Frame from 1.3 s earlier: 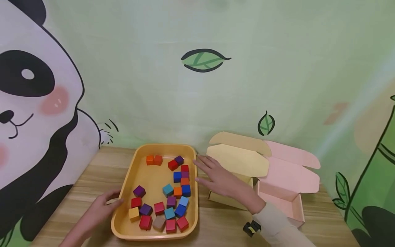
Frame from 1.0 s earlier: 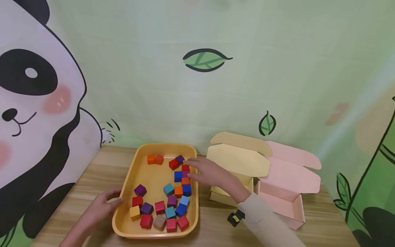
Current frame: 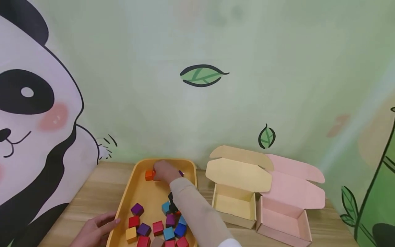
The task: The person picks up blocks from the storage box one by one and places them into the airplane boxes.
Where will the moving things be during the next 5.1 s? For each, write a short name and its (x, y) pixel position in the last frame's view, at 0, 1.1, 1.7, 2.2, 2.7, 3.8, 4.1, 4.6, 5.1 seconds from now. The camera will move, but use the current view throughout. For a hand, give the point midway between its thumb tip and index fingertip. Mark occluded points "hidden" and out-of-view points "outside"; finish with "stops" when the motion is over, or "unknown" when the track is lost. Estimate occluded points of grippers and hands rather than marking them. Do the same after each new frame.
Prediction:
dark orange block: hidden (175, 171) (195, 178) (221, 186) (223, 196) (220, 199) (219, 197) (217, 199) hidden
right hand: (159, 172) (172, 167) (191, 174) (215, 183) (218, 189) (215, 190) (215, 190) (214, 190) (165, 170)

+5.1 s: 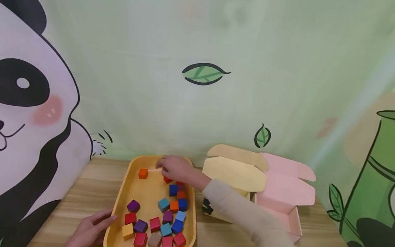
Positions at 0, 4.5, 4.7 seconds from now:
right hand: (161, 167) (180, 173) (170, 171)

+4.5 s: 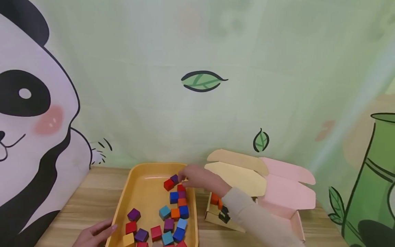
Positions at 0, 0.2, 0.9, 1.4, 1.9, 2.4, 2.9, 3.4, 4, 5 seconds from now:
red block: (169, 185) (169, 185) (167, 182) (166, 180) (178, 165) (205, 173) (231, 193) (231, 199) (223, 204) hidden
right hand: (180, 179) (170, 178) (168, 177) (166, 175) (176, 164) (200, 172) (223, 191) (225, 196) (218, 199) (223, 193)

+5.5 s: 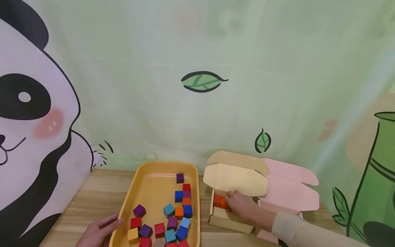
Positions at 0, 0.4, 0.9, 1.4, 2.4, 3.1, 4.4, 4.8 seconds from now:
purple block: (180, 178) (180, 178) (180, 178) (180, 178) hidden (188, 171) (237, 194) (239, 202)
right hand: (223, 197) (222, 193) (197, 179) (176, 175) (178, 174) (185, 169) (231, 191) (234, 195)

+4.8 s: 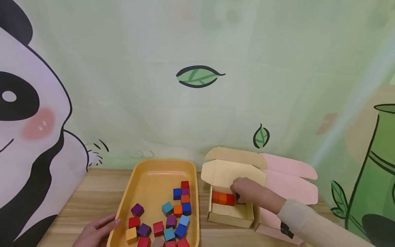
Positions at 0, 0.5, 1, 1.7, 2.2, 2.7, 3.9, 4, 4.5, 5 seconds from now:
red block: (185, 185) (185, 185) (185, 185) hidden hidden hidden (205, 184) (207, 185) (216, 190) (219, 185)
right hand: (233, 192) (227, 191) (224, 191) (178, 178) (179, 183) (178, 182) (201, 184) (202, 185) (210, 189) (213, 183)

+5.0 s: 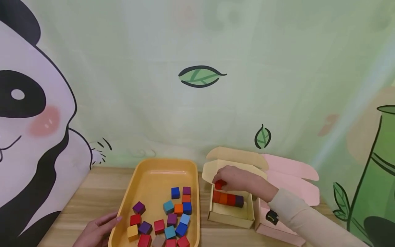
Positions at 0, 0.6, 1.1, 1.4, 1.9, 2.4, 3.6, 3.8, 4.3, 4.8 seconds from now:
red block: (220, 185) (226, 193) (221, 202) (219, 202) (216, 200) (215, 205) hidden hidden hidden hidden
blue block: (175, 193) (175, 193) (175, 193) (175, 193) (175, 193) (175, 193) (175, 193) (174, 192) (174, 184) (176, 174)
right hand: (214, 182) (221, 189) (217, 196) (216, 195) (214, 195) (212, 198) (173, 188) (172, 188) (172, 182) (173, 173)

